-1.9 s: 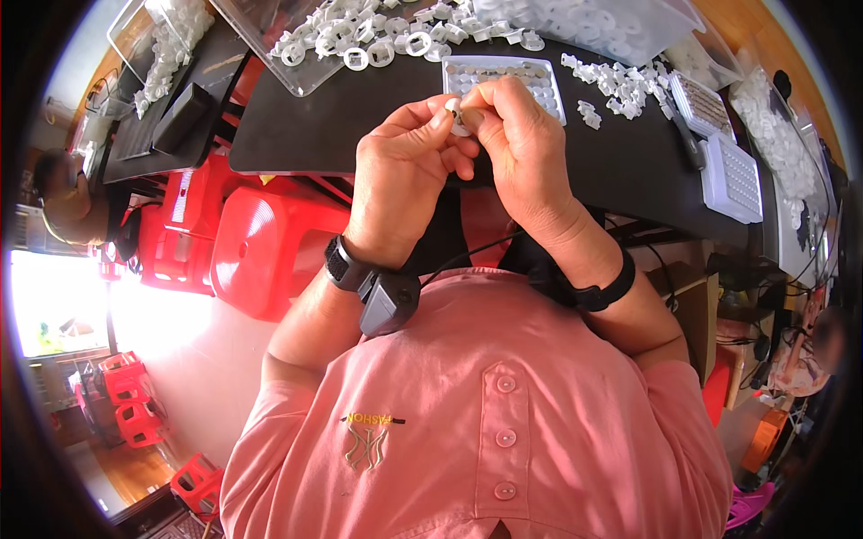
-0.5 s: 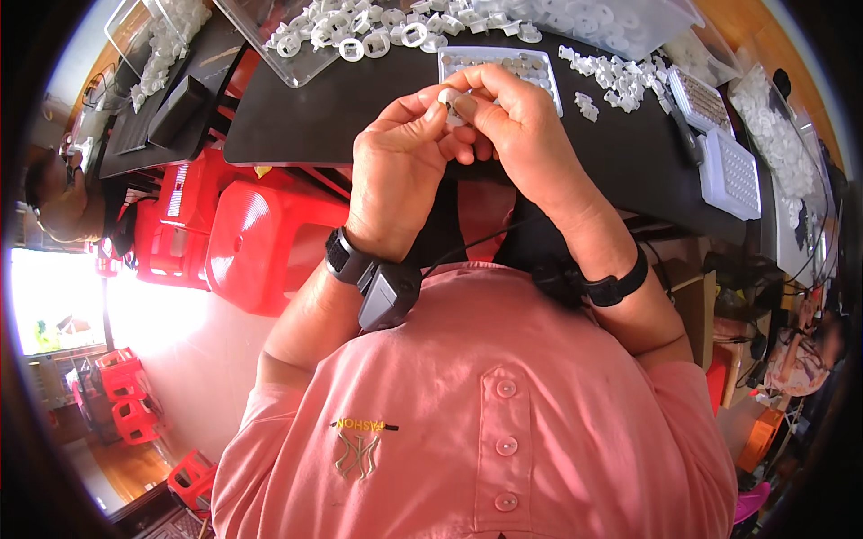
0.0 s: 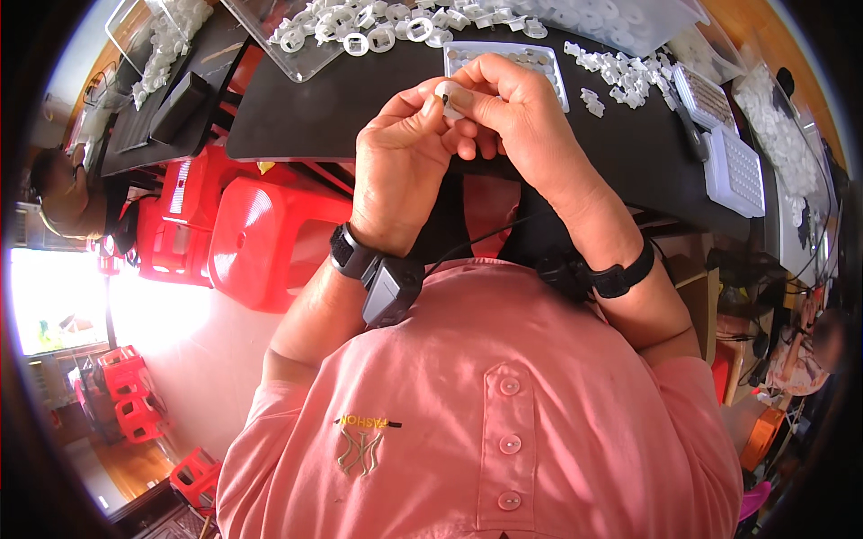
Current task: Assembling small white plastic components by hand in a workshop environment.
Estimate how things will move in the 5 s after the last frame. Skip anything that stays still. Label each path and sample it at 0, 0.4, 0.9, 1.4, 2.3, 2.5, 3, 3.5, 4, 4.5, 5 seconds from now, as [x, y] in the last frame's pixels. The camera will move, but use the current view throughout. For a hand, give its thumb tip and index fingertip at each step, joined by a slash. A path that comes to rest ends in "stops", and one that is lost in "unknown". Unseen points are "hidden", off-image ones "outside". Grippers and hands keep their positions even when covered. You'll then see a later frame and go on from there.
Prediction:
round white plastic housing: [449, 100] [451, 100] [453, 101] [471, 114] [480, 116] [481, 112] [473, 107] [483, 101] [490, 106] [487, 106] [471, 89]
left hand: [427, 93]/[450, 86] [428, 97]/[455, 87] [426, 104]/[449, 85] [475, 122]/[479, 95] [487, 126]/[488, 94] [486, 124]/[487, 94] [479, 116]/[479, 89] [495, 115]/[490, 80] [502, 121]/[495, 92] [501, 122]/[494, 90] [465, 95]/[469, 69]
right hand: [447, 91]/[452, 106] [463, 94]/[452, 103] [468, 110]/[474, 103] [478, 120]/[486, 118] [490, 115]/[492, 106] [494, 112]/[496, 105] [483, 111]/[488, 107] [491, 103]/[499, 95] [500, 101]/[504, 94] [494, 104]/[502, 101] [519, 102]/[524, 87]

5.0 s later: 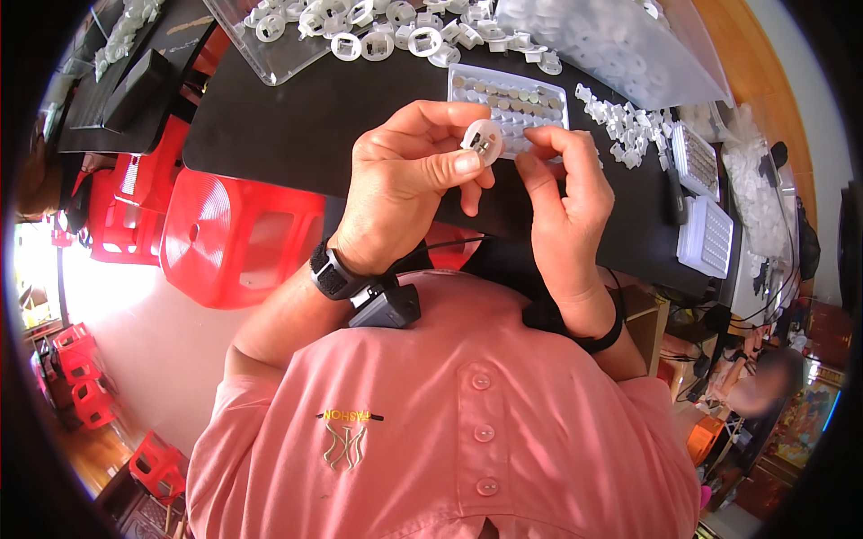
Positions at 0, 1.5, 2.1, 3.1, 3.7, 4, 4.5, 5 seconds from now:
round white plastic housing: [481, 141] [416, 109] [421, 115] [471, 152] [440, 138] [437, 148] [439, 158] [440, 156]
left hand: [477, 156]/[483, 114] [408, 145]/[400, 80] [420, 116]/[412, 102] [463, 170]/[477, 118] [408, 138]/[440, 116] [407, 150]/[439, 125] [413, 163]/[439, 138] [413, 162]/[439, 137]
right hand: [524, 155]/[536, 143] [494, 144]/[500, 132] [515, 146]/[520, 131] [503, 148]/[492, 128] [514, 56]/[503, 52] [512, 54]/[502, 38] stops

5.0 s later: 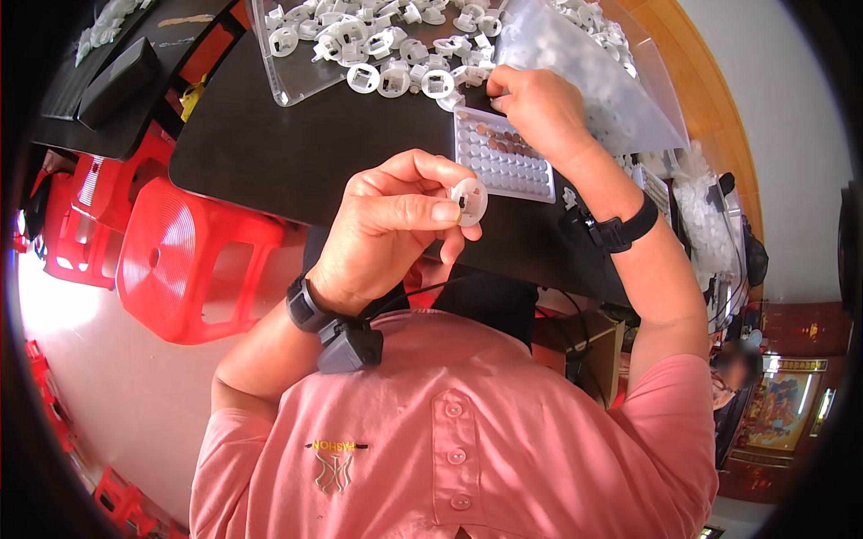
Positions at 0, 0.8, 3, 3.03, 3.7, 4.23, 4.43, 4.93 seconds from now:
round white plastic housing: [468, 201] [463, 154] [496, 225] [495, 224] [460, 200] [464, 213] [464, 213] [450, 197]
silver button battery: hidden [397, 261] [516, 222] [507, 226] [462, 201] [464, 213] [464, 214] [450, 197]
silver button battery: hidden hidden hidden hidden hidden hidden [457, 110] [485, 136]
left hand: [446, 205]/[464, 182] [435, 149]/[457, 139] [478, 220]/[499, 206] [477, 219]/[498, 205] [437, 197]/[460, 175] [446, 207]/[465, 189] [445, 210]/[464, 191] [433, 197]/[454, 177]
right hand: [503, 101]/[496, 91] [411, 269]/[409, 256] [527, 230]/[531, 224] [521, 233]/[525, 226] [504, 116]/[494, 110] [472, 111]/[469, 104] [470, 111]/[469, 107] [492, 141]/[496, 140]

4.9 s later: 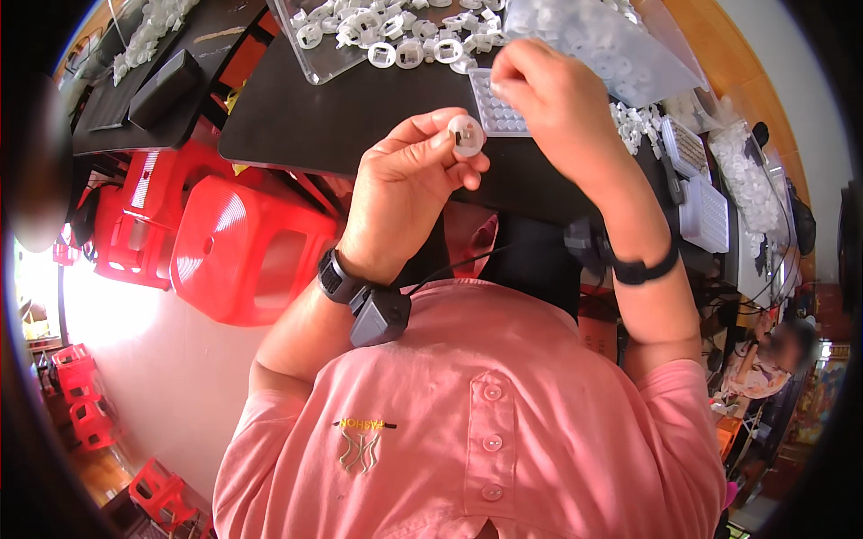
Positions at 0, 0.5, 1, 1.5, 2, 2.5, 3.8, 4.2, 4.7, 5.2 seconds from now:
round white plastic housing: [465, 136] [483, 125] [496, 139] [502, 147] [500, 147] [498, 148] [524, 161] [527, 159] [525, 159] [521, 163]
silver button battery: [465, 136] [484, 125] hidden hidden hidden hidden hidden hidden hidden hidden
silver button battery: [494, 85] [434, 220] [473, 179] [508, 143] [504, 144] hidden hidden hidden hidden hidden
left hand: [448, 135]/[468, 120] [457, 119]/[480, 108] [472, 128]/[490, 119] [480, 141]/[500, 130] [480, 138]/[500, 132] [481, 139]/[498, 134] [532, 178]/[531, 145] [539, 178]/[536, 147] [532, 175]/[532, 143] [518, 171]/[522, 140]
right hand: [500, 88]/[505, 88] [444, 223]/[453, 211] [508, 185]/[509, 178] [514, 145]/[523, 145] [509, 149]/[515, 148] [509, 137]/[518, 144] [533, 164]/[540, 161] [538, 161]/[543, 157] [536, 169]/[538, 166] [607, 177]/[610, 174]

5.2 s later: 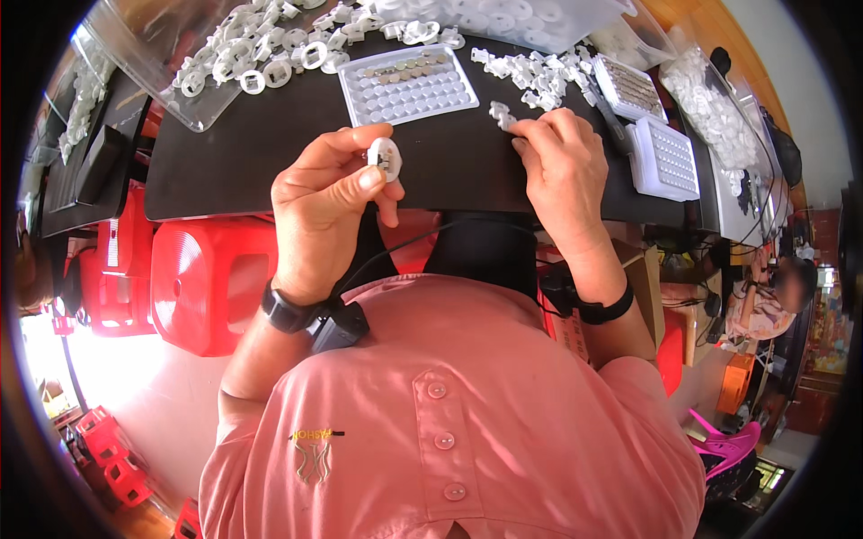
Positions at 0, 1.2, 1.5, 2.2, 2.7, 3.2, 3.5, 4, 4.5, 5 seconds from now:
round white plastic housing: [384, 159] [439, 154] [429, 155] [404, 148] stops
small white plastic cover: [507, 121] [550, 169] [549, 168] [448, 140] [401, 143] stops
left hand: [378, 170]/[384, 131] [429, 164]/[439, 126] [415, 162]/[426, 124] [373, 152]/[404, 117] [368, 152]/[393, 121] stops
right hand: [523, 140]/[524, 136] [566, 181]/[574, 171] [546, 210]/[558, 182] [467, 139]/[468, 136] [412, 133]/[418, 139] [419, 140]/[426, 151] [424, 139]/[423, 152] [416, 137]/[422, 152] [416, 130]/[427, 145] [414, 134]/[425, 141]

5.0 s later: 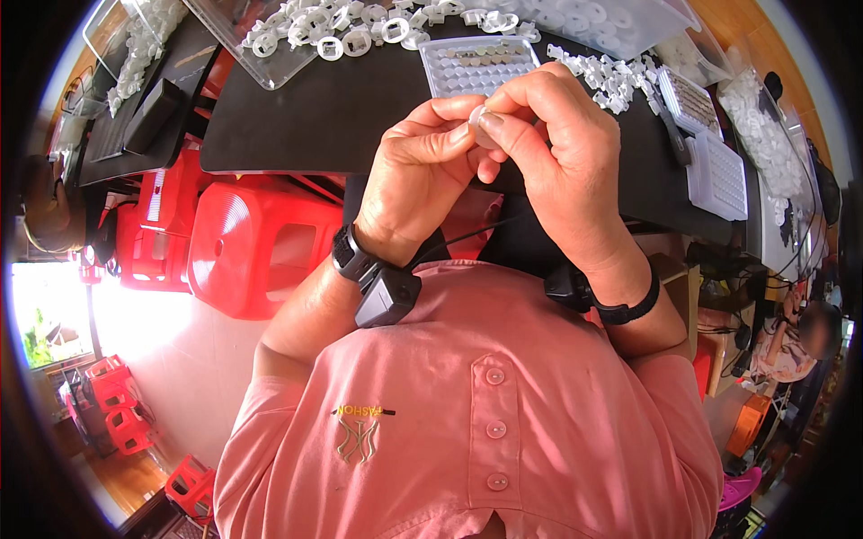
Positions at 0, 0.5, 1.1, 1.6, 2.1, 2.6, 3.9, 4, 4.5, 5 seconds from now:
round white plastic housing: [395, 30] [395, 30] [395, 30] [395, 30] [394, 30] [407, 79] [441, 110] [443, 110] [437, 109] [455, 117]
silver button battery: hidden hidden hidden hidden hidden hidden [467, 60] [469, 61] [469, 56] [462, 112]
left hand: [457, 122]/[480, 102] [458, 121]/[482, 103] [465, 123]/[486, 110] [377, 72]/[391, 61] [364, 66]/[377, 49] [372, 78]/[408, 62] [413, 113]/[435, 86] [412, 110]/[437, 87] [413, 109]/[431, 89] [430, 114]/[447, 97]
right hand: [498, 113]/[510, 121] [500, 115]/[515, 122] [492, 115]/[492, 101] outside [402, 14]/[413, 10] [436, 56]/[453, 71] [480, 58]/[476, 54] [478, 58]/[475, 55] [483, 58]/[482, 53] [476, 116]/[483, 116]

